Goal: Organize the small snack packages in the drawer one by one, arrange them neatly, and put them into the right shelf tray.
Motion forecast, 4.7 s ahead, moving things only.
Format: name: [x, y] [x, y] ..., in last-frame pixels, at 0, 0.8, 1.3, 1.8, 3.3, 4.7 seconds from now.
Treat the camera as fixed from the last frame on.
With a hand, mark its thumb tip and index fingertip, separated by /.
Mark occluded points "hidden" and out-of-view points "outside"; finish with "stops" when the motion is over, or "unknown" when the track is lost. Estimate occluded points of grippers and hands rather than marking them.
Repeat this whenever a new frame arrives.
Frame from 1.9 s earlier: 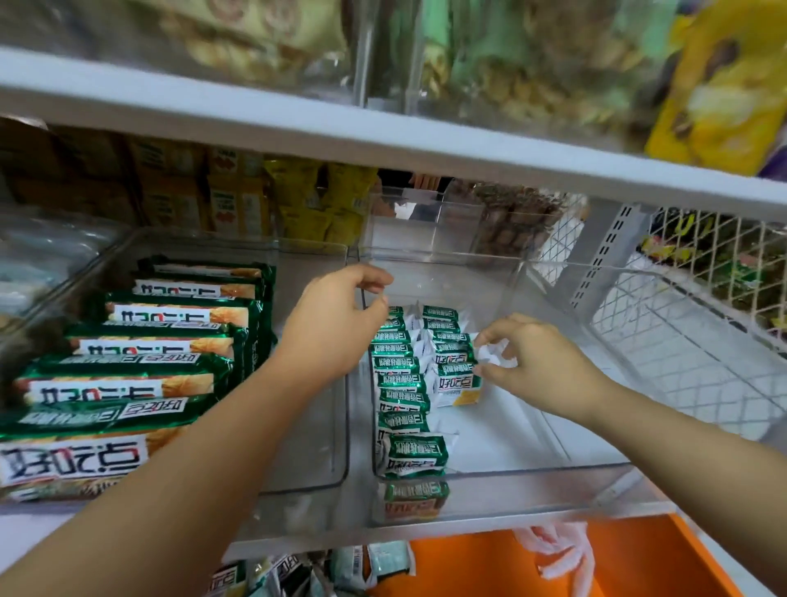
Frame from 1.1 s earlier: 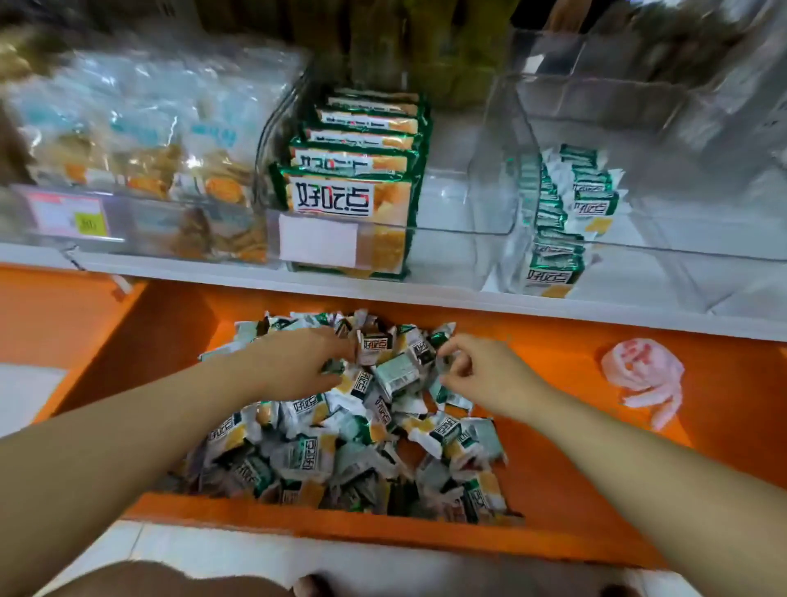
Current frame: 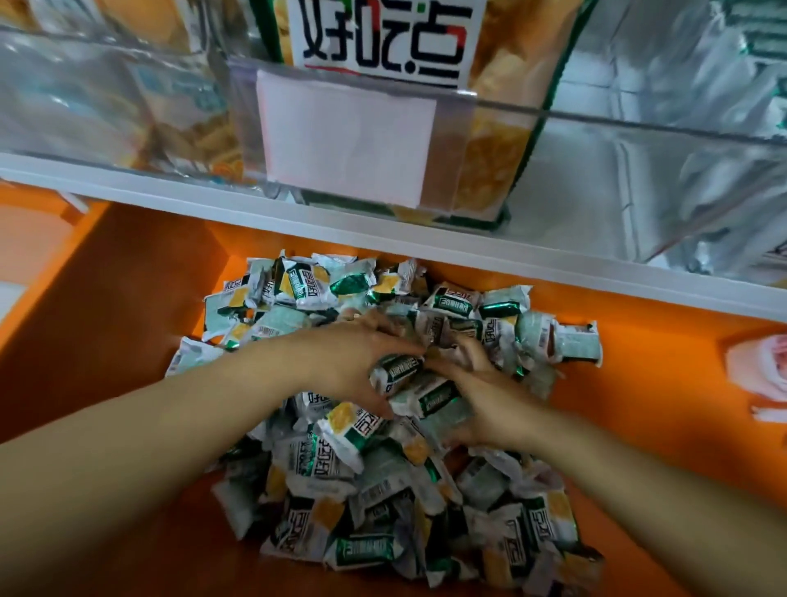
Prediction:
bunch of green and white snack packets: [416, 388] [421, 387] [399, 393] [399, 395] [471, 383] hidden
left hand: [396, 411]/[433, 340] [399, 398]/[405, 342] [350, 455]/[381, 357] [359, 434]/[383, 348] [443, 407]/[488, 318] unknown
right hand: [436, 437]/[415, 352] [443, 435]/[437, 347] [427, 401]/[428, 326] [416, 409]/[410, 353] [467, 417]/[469, 327] unknown

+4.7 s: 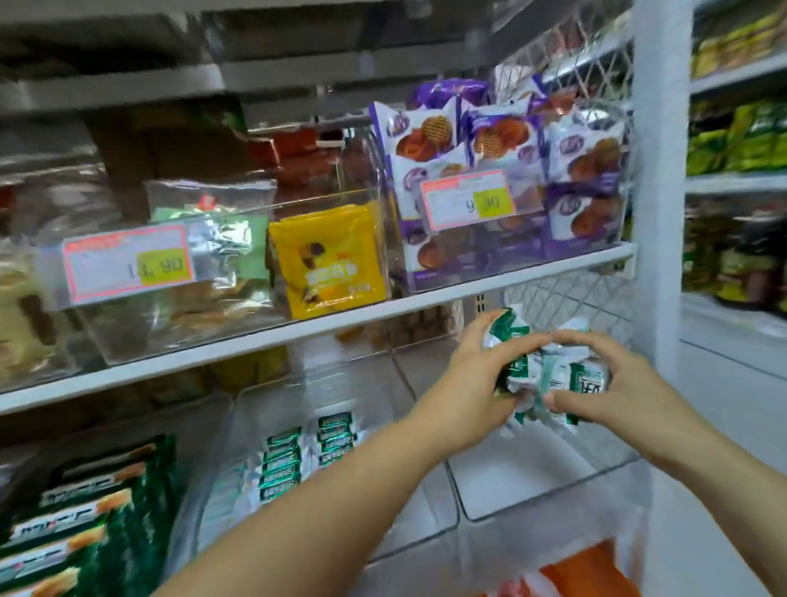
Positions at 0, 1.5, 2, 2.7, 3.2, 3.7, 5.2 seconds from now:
bunch of green and white snack packets: [544, 373] [245, 472] [241, 478] [255, 480] [284, 482] [229, 487] [249, 480]
small green and white snack packet: hidden [360, 515] [334, 570] stops
left hand: [519, 393]/[548, 330] [264, 490]/[274, 443] [259, 493]/[244, 415] [284, 492]/[216, 400] [256, 479]/[259, 435] [246, 467]/[224, 428] [241, 454]/[234, 432]
right hand: [540, 399]/[541, 339] [368, 514]/[345, 480] [330, 459]/[319, 401] [289, 487]/[295, 459] [310, 488]/[319, 454] [329, 455]/[317, 443] [239, 536]/[246, 484]

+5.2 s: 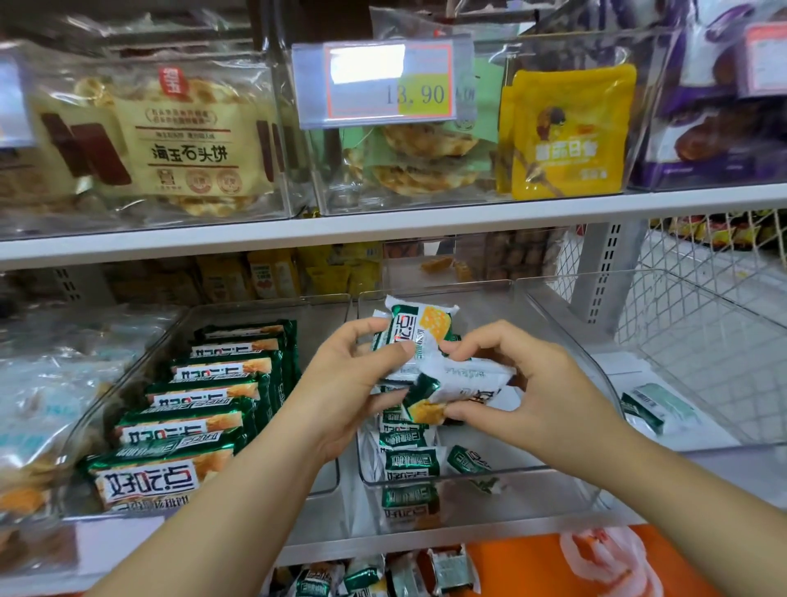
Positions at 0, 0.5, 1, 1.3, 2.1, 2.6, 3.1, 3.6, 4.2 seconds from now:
bunch of green and white snack packets: [430, 363] [435, 368] [447, 365] [458, 384] [482, 399] [481, 412] [474, 420] [471, 418] [460, 407]
left hand: [412, 340]/[397, 319] [417, 368]/[410, 319] [437, 378]/[427, 316] [448, 386]/[436, 317] [453, 373]/[460, 335] [394, 371]/[403, 348] [382, 368]/[394, 349] [380, 366]/[388, 353] [380, 366]/[389, 354]
right hand: [438, 410]/[450, 361] [476, 375]/[480, 328] [479, 405]/[484, 336] [473, 448]/[451, 397] [477, 459]/[456, 353] [499, 433]/[463, 365] [478, 458]/[445, 378] [474, 450]/[458, 391] [470, 440]/[480, 391]

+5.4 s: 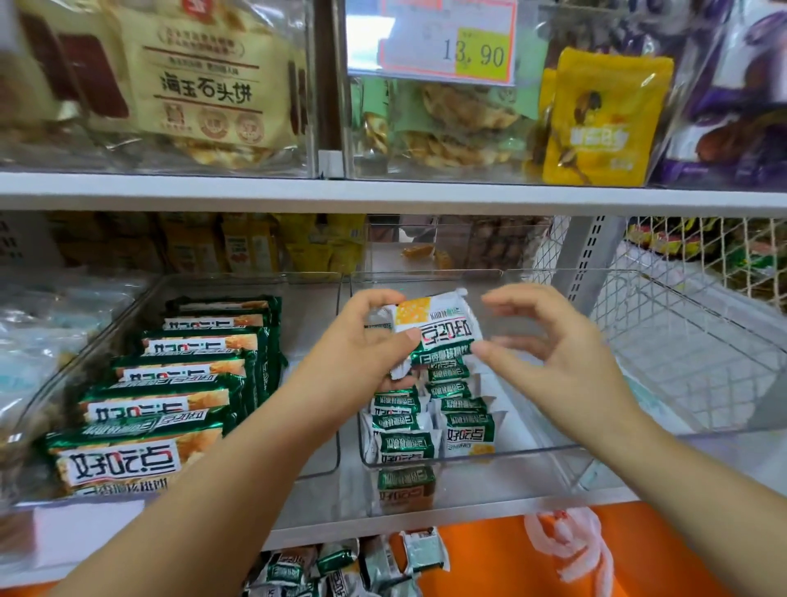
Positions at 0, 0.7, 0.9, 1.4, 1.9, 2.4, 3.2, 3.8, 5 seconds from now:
small green and white snack packet: [435, 327] [487, 434] [483, 451] [468, 455] [470, 453] [490, 470] stops
small green and white snack packet: hidden hidden hidden hidden hidden [622, 403] [599, 394] [537, 392] hidden
left hand: [419, 328]/[414, 298] [383, 333]/[390, 331] [379, 340]/[389, 336] [390, 348]/[396, 342] [390, 359]/[398, 352] [482, 400]/[490, 393] [470, 400]/[486, 398] [508, 375]/[477, 317] [480, 418]/[478, 415]
right hand: [459, 343]/[473, 304] [485, 434]/[471, 415] [486, 443]/[470, 423] [474, 460]/[458, 411] [461, 448]/[451, 402] [610, 364]/[611, 363] [603, 397]/[593, 388] [559, 385]/[577, 407] [544, 380]/[533, 389]

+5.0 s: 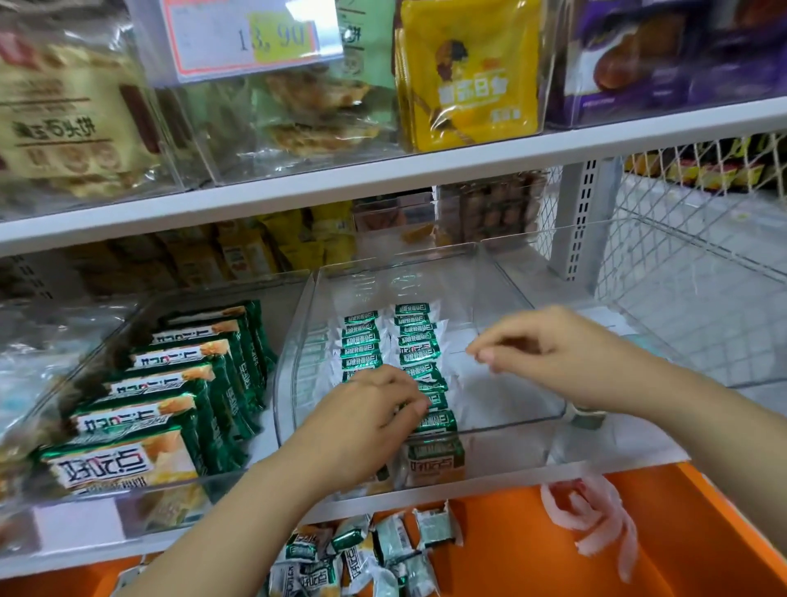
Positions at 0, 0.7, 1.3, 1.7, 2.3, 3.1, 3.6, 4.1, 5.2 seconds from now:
small green and white snack packet: hidden [612, 357] [584, 292] [522, 302] [487, 320] [445, 278] [461, 286] [460, 307] [467, 305]
small green and white snack packet: [581, 397] [581, 397] [581, 397] [568, 393] [579, 298] [447, 285] [463, 290] [461, 309] [471, 308]
left hand: [424, 400]/[433, 396] [465, 368]/[469, 350] [568, 284]/[563, 249] [501, 294]/[498, 276] [482, 314]/[489, 292] [434, 276]/[420, 274] [463, 288]/[446, 273] [455, 315]/[454, 292] [457, 294]/[456, 284]
right hand: [471, 356]/[460, 367] [611, 381]/[604, 377] [613, 277]/[580, 274] [571, 406]/[536, 370] [570, 308]/[566, 268] [506, 294]/[501, 280] [505, 297]/[500, 289] stops

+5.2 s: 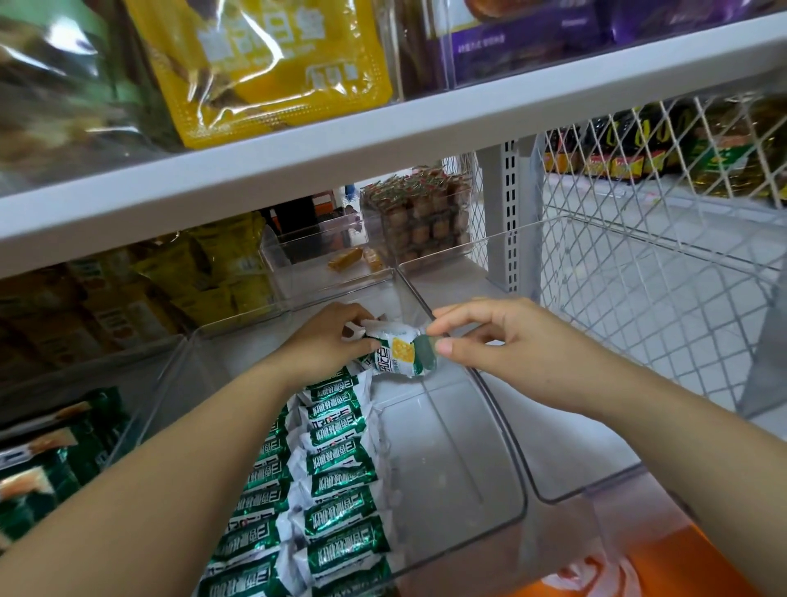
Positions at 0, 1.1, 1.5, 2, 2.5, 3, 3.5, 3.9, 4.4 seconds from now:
small green and white snack packet: [393, 348] [389, 363] [391, 363] [388, 372] [388, 372] hidden hidden hidden hidden
small green and white snack packet: [400, 351] [392, 357] [393, 356] [380, 352] [380, 352] hidden hidden hidden hidden
left hand: [380, 336]/[378, 323] [386, 366]/[385, 337] [385, 365]/[384, 342] [315, 523]/[331, 500] outside outside outside outside outside
right hand: [427, 346]/[418, 340] [427, 344]/[417, 341] [429, 341]/[418, 342] [381, 490]/[370, 479] outside outside outside outside outside

